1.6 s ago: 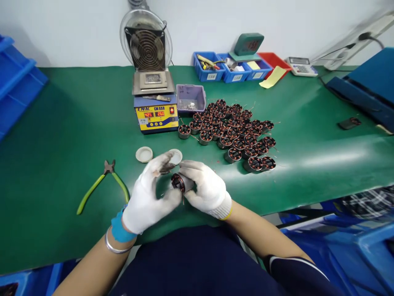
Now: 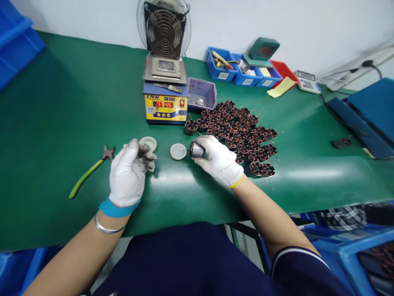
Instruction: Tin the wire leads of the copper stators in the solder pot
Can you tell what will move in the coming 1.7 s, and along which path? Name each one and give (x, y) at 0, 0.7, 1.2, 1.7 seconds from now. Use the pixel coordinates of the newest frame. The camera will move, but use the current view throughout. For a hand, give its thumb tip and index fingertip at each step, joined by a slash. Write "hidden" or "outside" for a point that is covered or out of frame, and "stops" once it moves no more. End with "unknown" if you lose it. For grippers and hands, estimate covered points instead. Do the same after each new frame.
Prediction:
copper-wound stator: (198, 150) (187, 144) (187, 60) hidden
left hand: (137, 138)/(142, 146) (130, 139)/(136, 148) (142, 145)/(147, 152) (144, 143)/(155, 149)
right hand: (196, 158)/(193, 140) (188, 145)/(184, 145) (183, 73)/(180, 72) unknown

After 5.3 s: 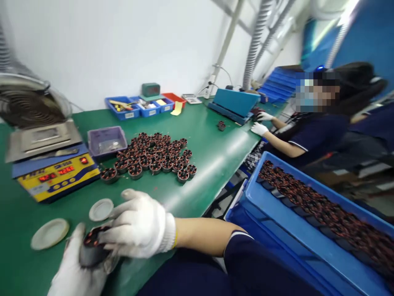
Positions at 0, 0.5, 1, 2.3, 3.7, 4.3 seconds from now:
copper-wound stator: (96, 245) (86, 254) (71, 268) (99, 231) (106, 202) (95, 207)

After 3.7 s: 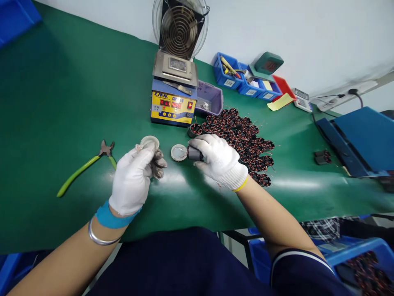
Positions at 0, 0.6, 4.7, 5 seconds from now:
copper-wound stator: hidden hidden (243, 154) (233, 169)
left hand: (157, 142)/(151, 149) (154, 143)/(153, 151) (175, 193)/(177, 171) (201, 188)/(198, 173)
right hand: (196, 160)/(187, 142) (188, 158)/(186, 138) (240, 159)/(240, 144) (233, 172)/(234, 155)

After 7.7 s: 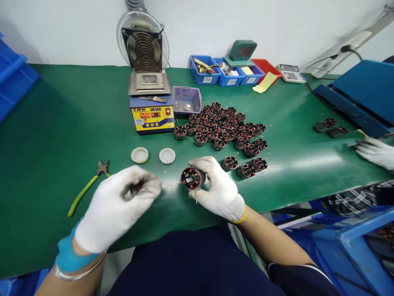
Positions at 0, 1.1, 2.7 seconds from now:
copper-wound stator: (193, 178) (183, 149) (151, 44)
right hand: (195, 188)/(187, 164) (183, 155)/(176, 139) (143, 41)/(156, 55)

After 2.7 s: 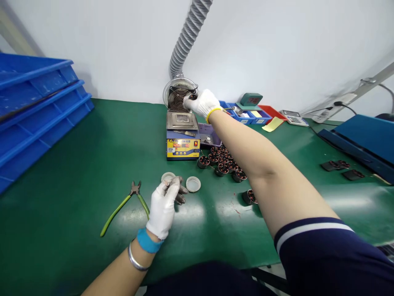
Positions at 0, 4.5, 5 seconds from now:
copper-wound stator: hidden (208, 221) (218, 222)
left hand: (181, 177)/(181, 181) (206, 192)/(213, 226) (230, 240)/(225, 231)
right hand: (187, 97)/(193, 104) (219, 230)/(208, 204) (223, 224)/(214, 207)

